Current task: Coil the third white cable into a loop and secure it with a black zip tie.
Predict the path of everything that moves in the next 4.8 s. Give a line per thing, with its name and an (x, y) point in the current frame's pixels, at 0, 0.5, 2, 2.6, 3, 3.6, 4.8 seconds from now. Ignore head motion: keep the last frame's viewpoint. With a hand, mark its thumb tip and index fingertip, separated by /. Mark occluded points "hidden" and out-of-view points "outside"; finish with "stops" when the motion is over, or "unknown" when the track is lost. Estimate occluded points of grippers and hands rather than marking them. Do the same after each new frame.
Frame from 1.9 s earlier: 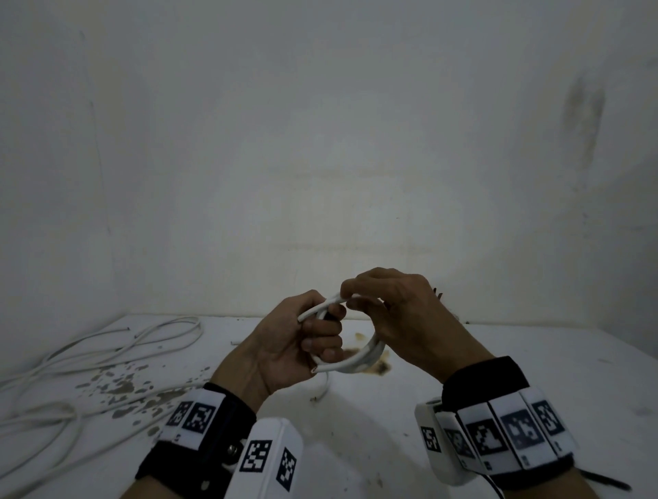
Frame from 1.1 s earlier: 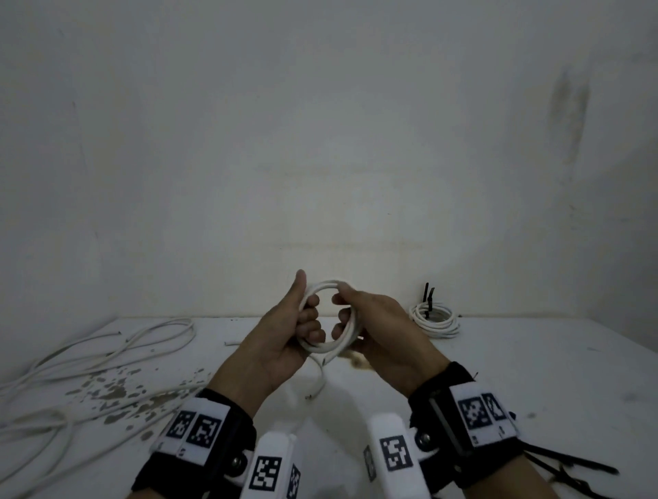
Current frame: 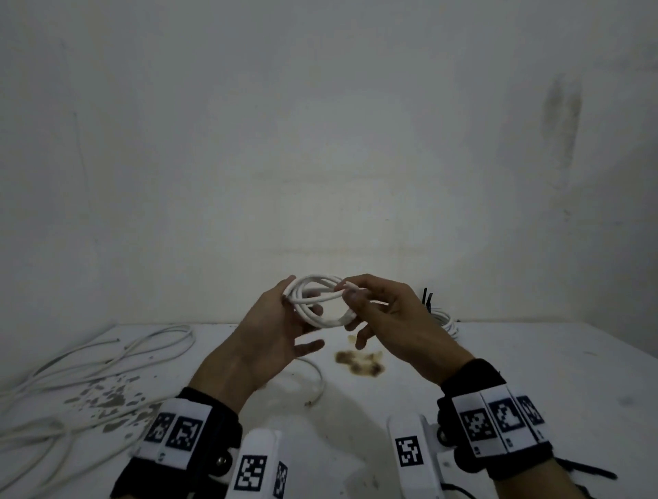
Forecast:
white cable: (322, 300) (325, 313) (312, 337) (322, 351) (310, 366) (321, 366) (324, 314)
left hand: (298, 278)/(318, 298) (298, 270)/(312, 303) (311, 284)/(326, 308) (319, 293)/(320, 322) (315, 294)/(313, 338) (328, 300)/(327, 323) (304, 283)/(296, 304)
right hand: (346, 291)/(332, 293) (349, 283)/(342, 323) (331, 319)/(335, 313) (335, 319)/(345, 320) (330, 345)/(315, 299) (332, 332)/(338, 337) (343, 283)/(338, 314)

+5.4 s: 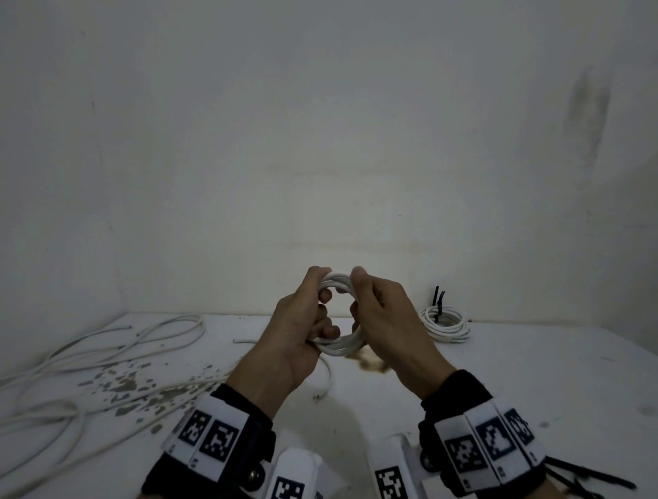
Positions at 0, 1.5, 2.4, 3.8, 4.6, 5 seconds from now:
white cable: (338, 315) (352, 316) (348, 356) (466, 407) (490, 418) (474, 414)
black zip tie: hidden hidden hidden (534, 439) (536, 378) (478, 357)
left hand: (332, 266)/(326, 298) (339, 272)/(341, 297) (346, 289)/(347, 334) (454, 357)/(455, 384) (473, 366)/(481, 394) (464, 352)/(472, 381)
right hand: (354, 263)/(348, 307) (368, 272)/(350, 272) (353, 317)/(338, 316) (538, 430)/(549, 438) (541, 382)/(546, 382) (484, 377)/(477, 377)

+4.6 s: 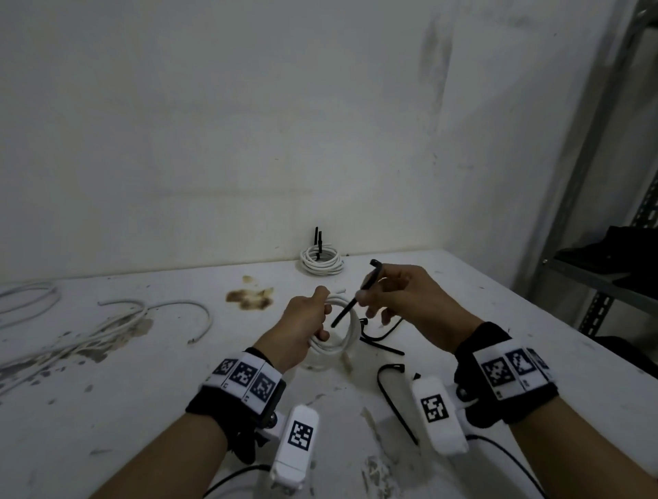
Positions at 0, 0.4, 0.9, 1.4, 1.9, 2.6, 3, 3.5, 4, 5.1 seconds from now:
white cable: (335, 329) (317, 328) (267, 309) (233, 295) (228, 286) (218, 281) (208, 266) (207, 277) (218, 285) (233, 298)
black zip tie: (358, 293) (322, 284) (272, 274) (248, 259) (243, 250) (239, 252) (237, 252) (237, 261) (234, 251) (237, 254)
left hand: (326, 291)/(329, 312) (313, 281)/(317, 303) (259, 265)/(269, 275) (231, 255)/(245, 256) (226, 251)/(241, 251) (220, 251)/(238, 258) (216, 249)/(233, 261) (221, 242)/(232, 262) (216, 241)/(230, 249) (226, 251)/(237, 279)
right hand: (360, 296)/(365, 296) (325, 299)/(319, 300) (273, 289)/(274, 289) (242, 255)/(247, 251) (241, 246)/(237, 232) (237, 241)/(230, 233) (238, 244)/(231, 235) (230, 242)/(227, 250) (240, 236)/(241, 241) (234, 212)/(239, 223)

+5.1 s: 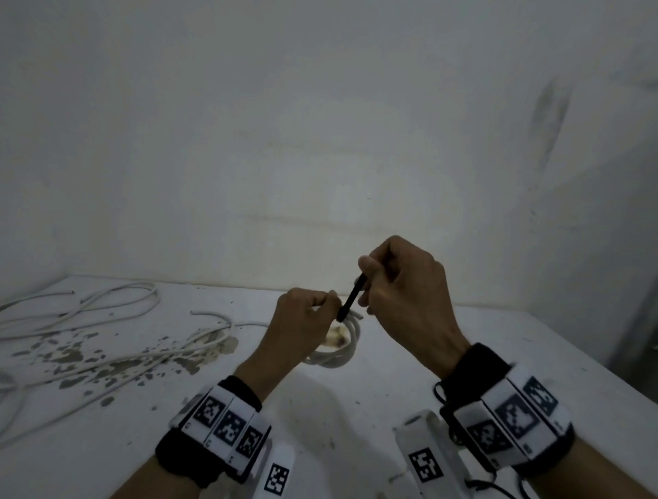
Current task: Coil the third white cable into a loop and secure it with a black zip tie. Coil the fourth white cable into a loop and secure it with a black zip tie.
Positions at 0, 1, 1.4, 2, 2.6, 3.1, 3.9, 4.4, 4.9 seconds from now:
white cable: (337, 342) (346, 324) (349, 305) (341, 301) stops
black zip tie: (351, 298) (346, 298) (346, 284) (345, 278) stops
white cable: (139, 355) (139, 355) (139, 355) (139, 355) (139, 355) (135, 303) (202, 242) (267, 239) (263, 208)
left hand: (336, 291)/(337, 319) (330, 298)/(342, 314) (333, 300)/(340, 303) (312, 295)/(314, 303) (41, 405)/(47, 379) (57, 370)/(59, 338) (168, 256)/(169, 250) (170, 297)/(168, 279) (212, 300)/(197, 338)
right hand: (361, 259)/(365, 271) (359, 342)/(355, 348) (353, 318)/(352, 317) (332, 308)/(333, 305) (126, 382)/(128, 353) (88, 272)/(124, 288) (186, 231)/(191, 250) (282, 186)/(290, 204) (294, 144)/(300, 158)

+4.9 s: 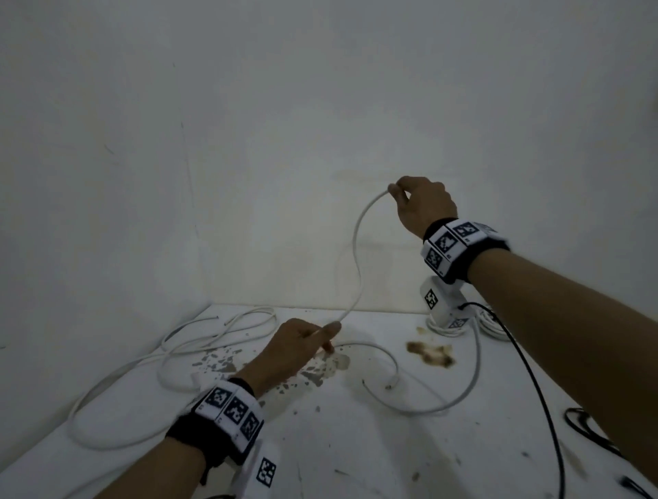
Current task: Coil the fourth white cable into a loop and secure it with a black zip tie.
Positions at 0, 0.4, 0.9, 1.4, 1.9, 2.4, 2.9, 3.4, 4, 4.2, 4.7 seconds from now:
white cable: (357, 237) (324, 312) (335, 243) (313, 272) (336, 292) (288, 273) (363, 301) (378, 305) (404, 344) (411, 344) (387, 307)
left hand: (341, 322)/(327, 354) (260, 248)/(262, 266) (250, 265)/(251, 263) (261, 252)/(272, 255) (248, 251)/(260, 251) (336, 287)/(348, 299) (346, 273)/(327, 299) (351, 272)/(339, 295) (398, 293)/(388, 316) (405, 294)/(393, 319) (384, 266)/(366, 276)
right hand: (392, 184)/(395, 193) (359, 286)/(370, 294) (343, 283)/(345, 299) (309, 299)/(307, 308) (336, 303)/(334, 299) (354, 246)/(346, 269) (372, 250)/(415, 285) (409, 280)/(388, 294) (424, 319)/(427, 303) (431, 307)/(435, 297) (447, 277)/(466, 285)

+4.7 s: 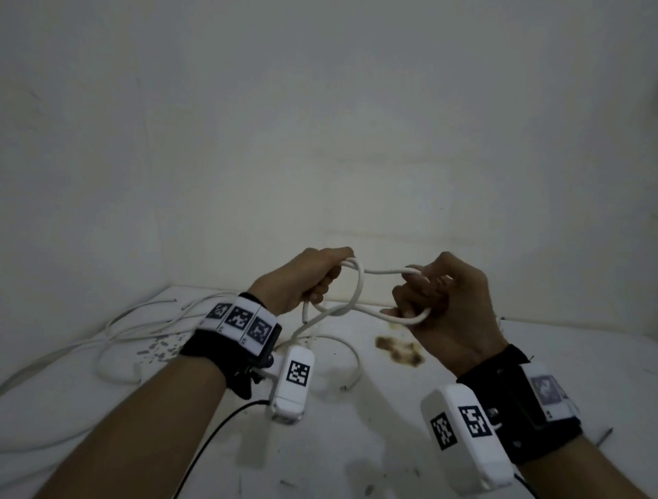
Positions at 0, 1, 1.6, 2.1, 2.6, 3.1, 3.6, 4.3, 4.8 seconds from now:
white cable: (360, 298) (335, 265) (324, 280) (303, 278) (339, 333) (318, 305) (327, 304) (351, 342) (349, 327)
left hand: (354, 256)/(332, 266) (283, 245)/(258, 264) (237, 259)/(238, 258) (243, 256)/(247, 255) (261, 254)/(268, 254) (311, 279)/(323, 288) (311, 288)/(317, 298) (356, 288)/(338, 327) (342, 275)/(319, 308)
right hand: (421, 273)/(441, 284) (424, 262)/(439, 264) (360, 309)/(349, 318) (383, 344)/(349, 328) (362, 261)/(359, 302) (333, 240)/(331, 238) (362, 243)/(357, 242) (390, 243)/(391, 263) (403, 256)/(429, 282)

